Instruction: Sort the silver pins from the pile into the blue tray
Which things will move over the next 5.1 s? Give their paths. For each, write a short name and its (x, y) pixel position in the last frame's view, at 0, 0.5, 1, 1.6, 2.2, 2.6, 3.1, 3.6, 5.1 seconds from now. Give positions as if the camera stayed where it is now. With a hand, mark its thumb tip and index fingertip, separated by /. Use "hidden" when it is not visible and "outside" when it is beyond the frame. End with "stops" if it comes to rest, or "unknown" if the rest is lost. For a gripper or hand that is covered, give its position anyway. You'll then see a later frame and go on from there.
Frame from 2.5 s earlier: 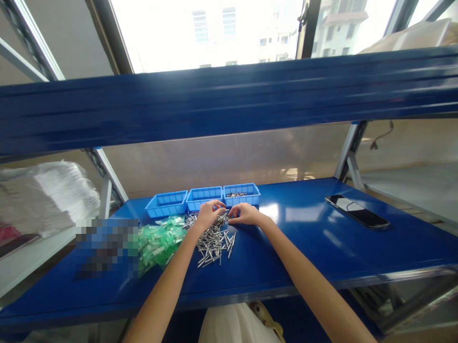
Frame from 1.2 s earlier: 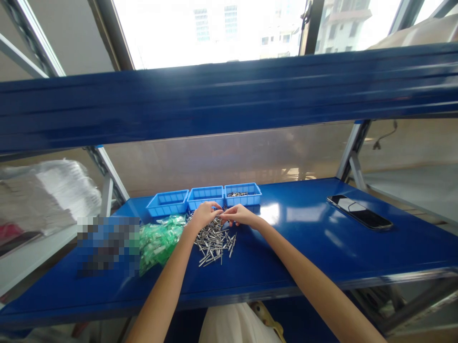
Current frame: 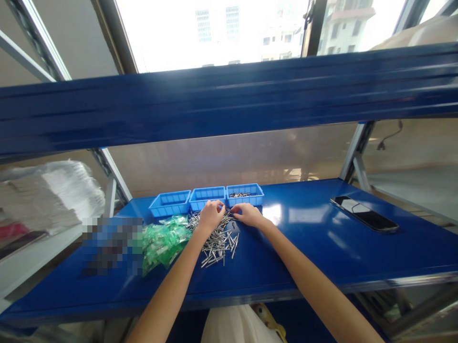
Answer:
silver pin: (230, 212) (228, 202) (229, 197) (231, 198) (235, 196) hidden hidden hidden hidden
silver pin: hidden hidden hidden hidden hidden hidden (232, 212) (233, 212) (235, 201)
left hand: (224, 206)/(224, 208) (227, 201)/(227, 208) (227, 197)/(227, 204) (231, 201)/(230, 203) (225, 198)/(224, 197) (225, 200)/(225, 198) (229, 208)/(231, 208) (230, 211)/(233, 210) (234, 202)/(235, 204)
right hand: (235, 215)/(230, 214) (227, 206)/(226, 203) (230, 198)/(229, 199) (233, 196)/(231, 197) (237, 196)/(235, 192) (233, 220)/(232, 215) (234, 215)/(233, 216) (235, 213)/(235, 216) (235, 199)/(235, 197)

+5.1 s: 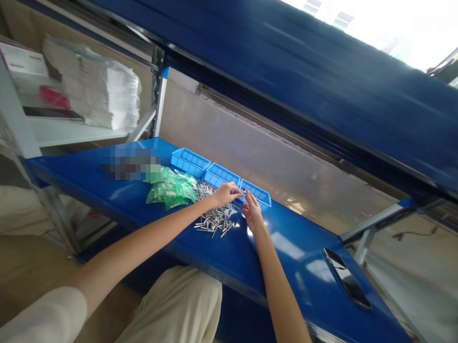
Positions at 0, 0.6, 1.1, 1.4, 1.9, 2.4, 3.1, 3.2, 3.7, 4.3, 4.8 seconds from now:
silver pin: (243, 193) (255, 190) hidden hidden hidden hidden hidden hidden hidden hidden hidden
left hand: (243, 194)/(243, 196) (237, 182)/(237, 186) (234, 179)/(235, 185) (238, 183)/(239, 189) (239, 201)/(243, 199) (236, 194)/(239, 195) (226, 211)/(229, 212) (227, 214)/(230, 215) (224, 205)/(229, 206) (231, 209)/(234, 208) (231, 215)/(232, 213)
right hand: (246, 192)/(244, 190) (258, 191)/(258, 188) (235, 203)/(236, 203) (236, 205)/(236, 206) (235, 203)/(236, 205) (233, 203)/(232, 203) (237, 207)/(235, 208) (238, 208)/(236, 208) (238, 219)/(236, 218) stops

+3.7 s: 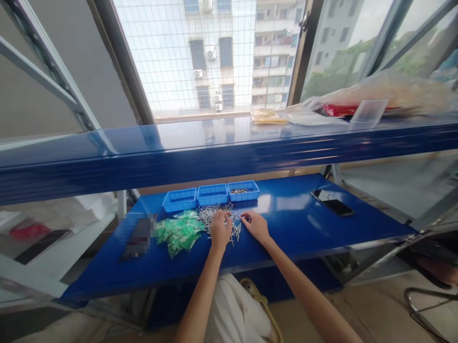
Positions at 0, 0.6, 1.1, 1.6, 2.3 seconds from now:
left hand: (227, 218)/(231, 216) (233, 218)/(235, 215) (236, 221)/(236, 219) stops

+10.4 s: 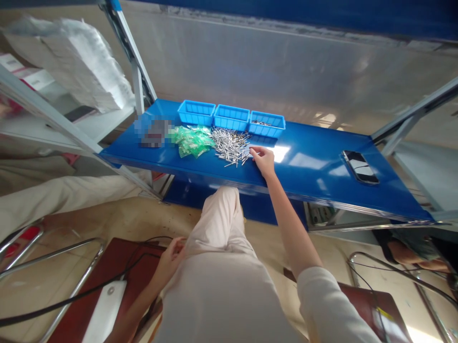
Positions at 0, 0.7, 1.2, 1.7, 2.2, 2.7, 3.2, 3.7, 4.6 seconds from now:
left hand: (188, 248)/(187, 241) (195, 240)/(189, 230) (191, 233)/(188, 225) (175, 258)/(175, 250) (187, 268)/(191, 247) (195, 259)/(197, 240) (191, 255)/(189, 237) (195, 253)/(193, 234) (240, 152)/(242, 151)

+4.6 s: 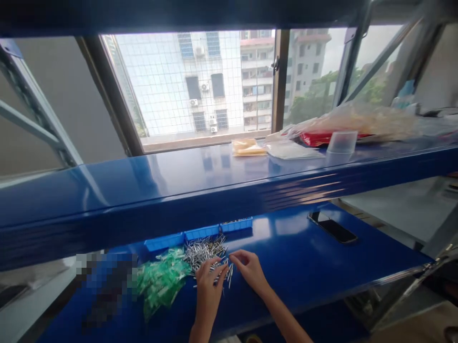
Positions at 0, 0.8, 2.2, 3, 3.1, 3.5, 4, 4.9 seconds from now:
left hand: (226, 269)/(227, 266) (224, 273)/(226, 271) (218, 273)/(219, 266) (225, 278)/(230, 274) (226, 277)/(229, 271) (227, 275)/(228, 267) (236, 279)/(234, 260) (226, 267)/(225, 257)
right hand: (231, 256)/(229, 259) (229, 263)/(228, 267) (228, 269)/(226, 253) (230, 265)/(228, 265) (231, 264)/(229, 263) (232, 256)/(232, 254) (237, 253)/(233, 248) (224, 245)/(226, 245)

